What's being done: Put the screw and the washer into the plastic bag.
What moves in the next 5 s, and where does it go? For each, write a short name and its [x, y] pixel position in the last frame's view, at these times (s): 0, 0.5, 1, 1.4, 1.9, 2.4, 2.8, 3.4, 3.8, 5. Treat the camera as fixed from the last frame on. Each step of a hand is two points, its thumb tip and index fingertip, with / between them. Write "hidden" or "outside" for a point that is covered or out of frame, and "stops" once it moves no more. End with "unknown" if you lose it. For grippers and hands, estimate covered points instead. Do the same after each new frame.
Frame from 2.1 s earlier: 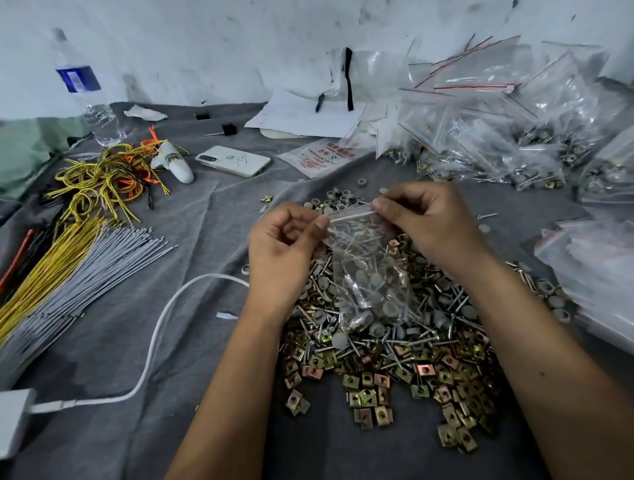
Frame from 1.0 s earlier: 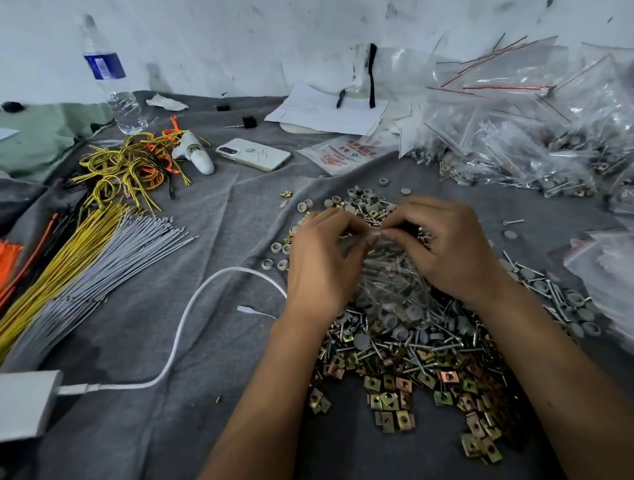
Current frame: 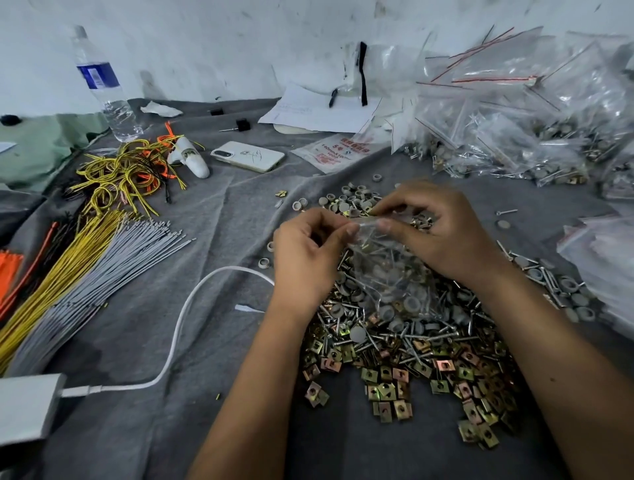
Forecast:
clear zip bag of hardware: [390, 272] [397, 276] [393, 274] [384, 266] [387, 263] [383, 279] [383, 280] [382, 278] [388, 272] [389, 253]
left hand: [354, 226]/[352, 230] [365, 226]/[366, 230] [358, 225]/[358, 227] [346, 224]/[346, 228] [353, 224]/[352, 233] [357, 237]/[357, 236] [362, 233]/[361, 234] [354, 237]/[357, 236] [360, 231]/[359, 236] [344, 208]/[348, 219]
right hand: [377, 224]/[374, 213] [372, 227]/[374, 224] [380, 222]/[381, 218] [385, 221]/[387, 216] [399, 209]/[397, 202] [373, 225]/[375, 221] [372, 226]/[372, 220] [372, 225]/[372, 220] [383, 210]/[383, 211] [410, 190]/[409, 199]

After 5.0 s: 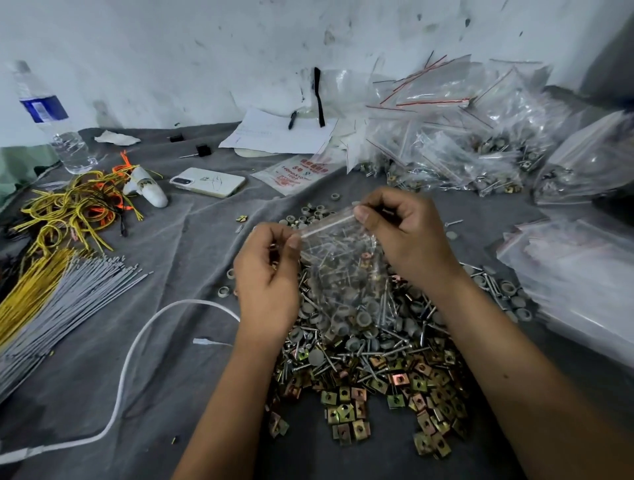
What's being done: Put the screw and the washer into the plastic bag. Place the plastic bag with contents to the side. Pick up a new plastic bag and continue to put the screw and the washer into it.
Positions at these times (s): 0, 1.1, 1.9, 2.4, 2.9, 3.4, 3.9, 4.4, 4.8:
clear zip bag of hardware: [345, 272] [437, 160] stops
clear zip bag: hidden hidden [588, 227] [601, 204] [377, 220] [322, 244] [316, 236] [282, 223] [294, 210]
left hand: [296, 233]/[301, 244] [529, 241]/[525, 240] [568, 193]/[561, 211] [588, 156]/[583, 176] [372, 217]/[368, 222] [324, 226]/[318, 244] [312, 249]/[310, 246] [305, 247]/[297, 240] [274, 229]/[275, 230]
right hand: [357, 212]/[357, 220] [558, 279]/[589, 263] [553, 235]/[607, 234] [599, 158]/[589, 164] [415, 217]/[397, 220] [318, 253]/[331, 256] [338, 229]/[344, 235] [325, 243]/[330, 241] [327, 233]/[344, 228]

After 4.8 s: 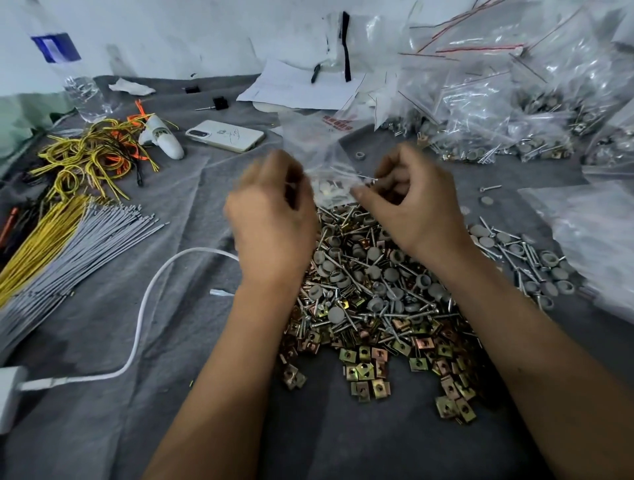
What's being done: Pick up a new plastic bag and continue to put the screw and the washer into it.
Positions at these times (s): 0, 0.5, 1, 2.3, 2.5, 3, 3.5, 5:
clear zip bag: [319, 158] [288, 205] [325, 208] [335, 207] [339, 210] [335, 207] [316, 197] [315, 194]
left hand: [296, 179]/[297, 180] [310, 215]/[315, 220] [335, 211]/[338, 216] [330, 203]/[332, 209] [328, 208]/[335, 213] [319, 202]/[327, 205] [298, 194]/[307, 194] [296, 190]/[304, 191]
right hand: [354, 187]/[372, 182] [340, 240]/[345, 235] [346, 198]/[339, 199] [361, 207]/[358, 200] [367, 208]/[356, 199] [365, 197]/[362, 184] [351, 266]/[356, 255] [343, 265]/[340, 255]

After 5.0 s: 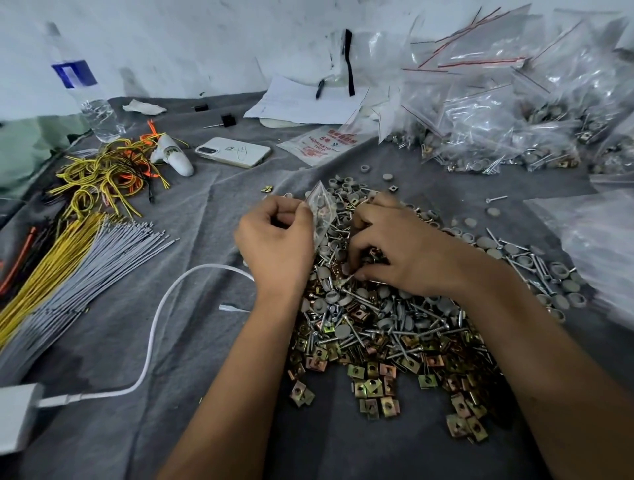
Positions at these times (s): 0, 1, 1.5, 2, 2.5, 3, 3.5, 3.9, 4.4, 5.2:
clear zip bag: [320, 210] [324, 210] [310, 204] [339, 215] [335, 216] [329, 213] [331, 213] [331, 213] [338, 219] [335, 219]
left hand: [301, 206]/[309, 208] [307, 208]/[314, 210] [296, 202]/[300, 207] [331, 213]/[334, 217] [322, 209]/[327, 213] [314, 209]/[321, 211] [318, 207]/[324, 210] [317, 210]/[324, 212] [327, 208]/[330, 212] [315, 210]/[322, 211]
right hand: [349, 279]/[346, 269] [355, 235]/[354, 217] [337, 286]/[345, 277] [352, 228]/[353, 216] [349, 221]/[347, 203] [340, 242]/[345, 230] [350, 245]/[358, 234] [351, 265]/[355, 255] [351, 236]/[347, 218] [354, 249]/[362, 238]

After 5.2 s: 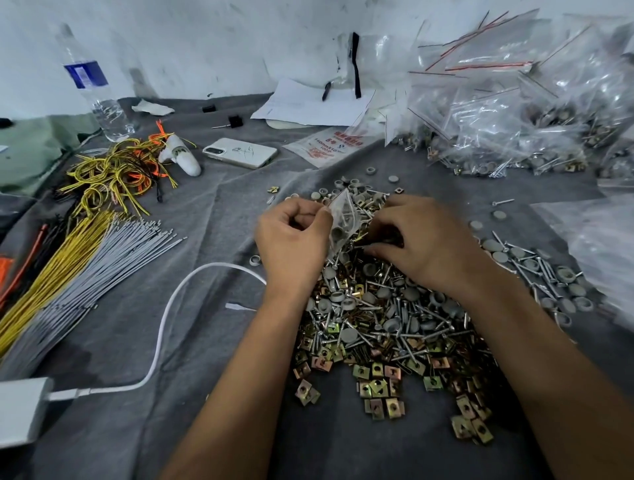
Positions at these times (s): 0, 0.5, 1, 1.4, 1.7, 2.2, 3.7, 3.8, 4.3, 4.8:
clear zip bag: [342, 220] [349, 216] [349, 220] [348, 218] [348, 218] [344, 217] [325, 208] [325, 208] [326, 208] [337, 211]
left hand: [322, 211]/[329, 212] [336, 213]/[340, 218] [332, 213]/[337, 217] [336, 213]/[340, 217] [331, 214]/[338, 217] [326, 210]/[332, 211] [305, 205]/[311, 207] [305, 205]/[311, 207] [308, 206]/[315, 207] [320, 208]/[326, 210]
right hand: [360, 250]/[368, 239] [362, 219]/[365, 207] [370, 248]/[385, 240] [355, 230]/[364, 219] [368, 213]/[375, 206] [381, 232]/[377, 215] [341, 270]/[339, 247] [347, 265]/[341, 245] [347, 260]/[349, 243] [357, 220]/[355, 210]

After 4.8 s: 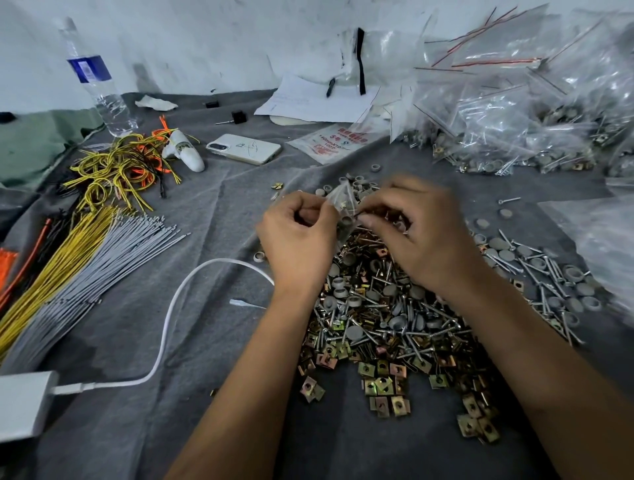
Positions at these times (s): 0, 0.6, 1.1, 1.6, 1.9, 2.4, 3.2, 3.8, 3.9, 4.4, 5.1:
clear zip bag: [343, 208] [350, 209] [332, 209] [329, 212] [329, 212] [330, 211] [326, 207] [343, 213] [342, 214] [326, 206] [344, 207]
brass square clip nut: hidden hidden hidden hidden hidden hidden hidden [362, 206] [349, 209] hidden hidden
left hand: [325, 205]/[332, 207] [335, 209]/[342, 211] [311, 203]/[319, 207] [309, 203]/[316, 209] [310, 205]/[317, 211] [310, 203]/[318, 208] [306, 199]/[314, 205] [327, 205]/[333, 210] [329, 205]/[334, 209] [306, 201]/[314, 206] [332, 207]/[340, 211]
right hand: [364, 216]/[361, 207] [370, 208]/[370, 201] [343, 270]/[351, 237] [345, 272]/[345, 251] [340, 272]/[347, 249] [356, 226]/[360, 222] [350, 254]/[347, 230] [363, 208]/[366, 198] [358, 216]/[356, 200] [344, 258]/[352, 231] [357, 214]/[361, 212]

